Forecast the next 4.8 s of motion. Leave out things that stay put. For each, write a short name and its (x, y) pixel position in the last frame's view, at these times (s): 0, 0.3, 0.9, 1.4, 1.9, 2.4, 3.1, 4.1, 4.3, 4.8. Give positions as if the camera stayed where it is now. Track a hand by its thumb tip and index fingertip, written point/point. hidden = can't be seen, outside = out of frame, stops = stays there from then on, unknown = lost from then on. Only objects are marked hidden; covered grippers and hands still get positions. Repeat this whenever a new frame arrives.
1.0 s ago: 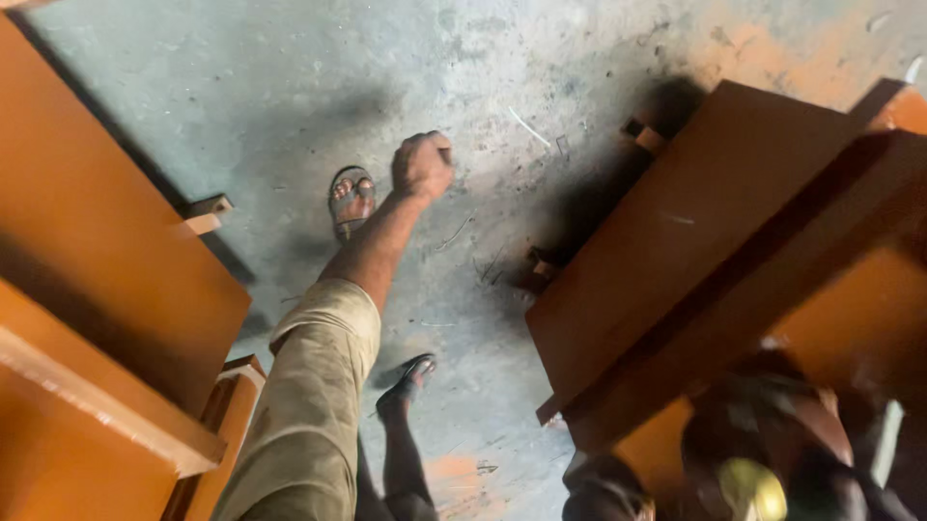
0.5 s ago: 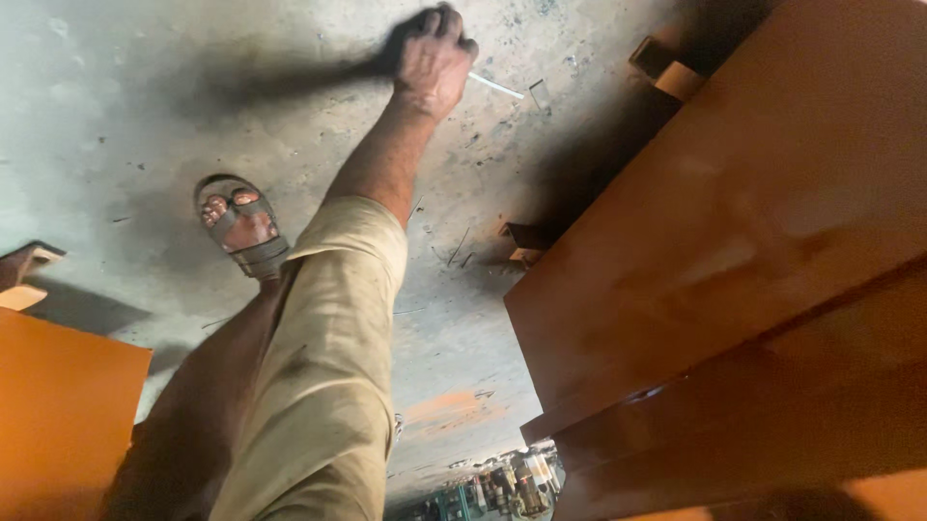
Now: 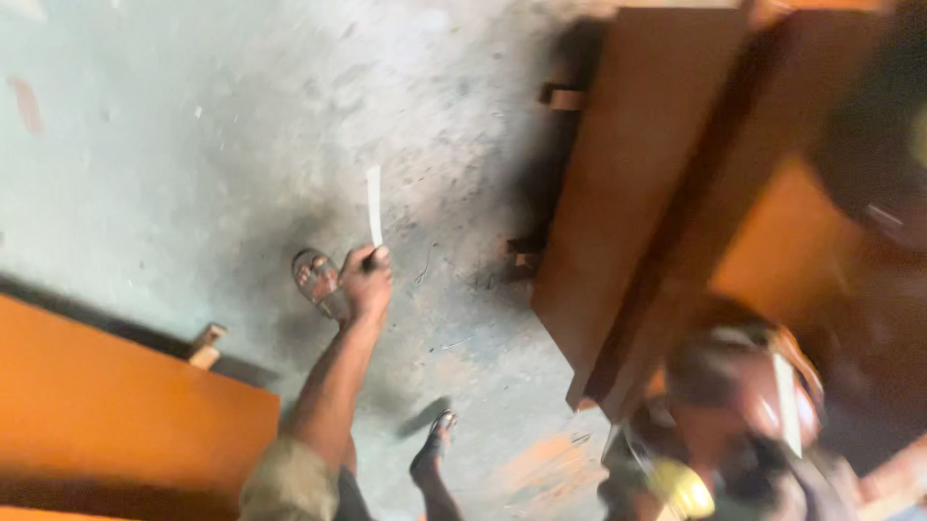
short white sleeve tube: (375, 210) (384, 480) outside outside stops
long white sleeve tube: (786, 402) (718, 470) outside outside outside outside outside outside outside outside
left hand: (387, 243)/(381, 239) (395, 481)/(373, 464) outside outside outside outside outside outside outside (794, 499)/(805, 481)
right hand: (773, 453)/(774, 439) (740, 418)/(777, 407) outside outside outside outside outside outside outside (779, 509)/(786, 511)

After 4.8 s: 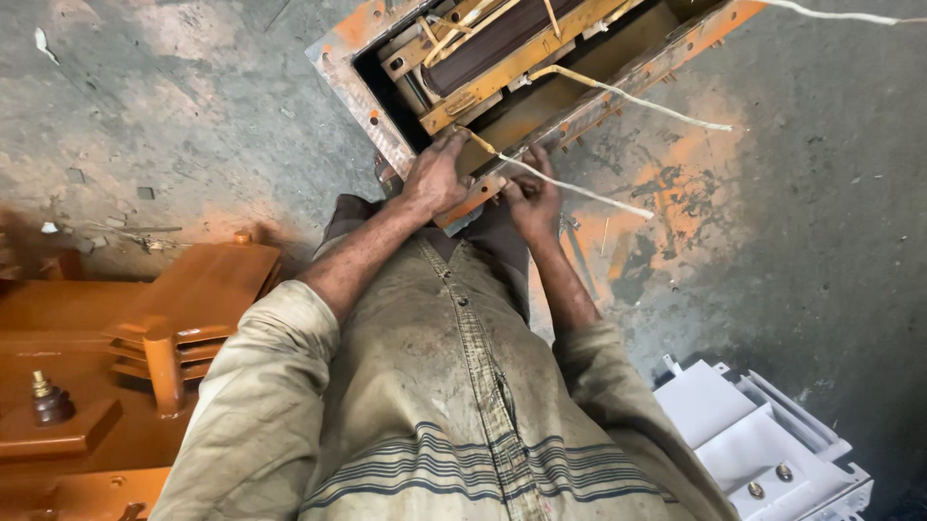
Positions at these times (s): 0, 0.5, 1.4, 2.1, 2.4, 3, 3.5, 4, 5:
long white sleeve tube: (575, 188) (539, 177) (530, 188) (520, 178) (521, 170) hidden hidden hidden (531, 179)
red-handled pliers: outside outside outside outside outside outside outside outside (612, 273)
left hand: (468, 181)/(462, 129) (483, 171)/(483, 131) (485, 176)/(500, 152) (488, 159)/(494, 146) (480, 161)/(480, 130) (344, 339)/(321, 341) (131, 503)/(125, 513) (173, 490)/(172, 504) (578, 258)/(579, 211)
right hand: (510, 182)/(534, 154) (523, 173)/(527, 163) (555, 210)/(558, 202) (562, 202)/(555, 192) (565, 197)/(564, 181) (525, 209)/(526, 178) (404, 280)/(396, 258) (386, 314)/(382, 292) (603, 277)/(599, 249)

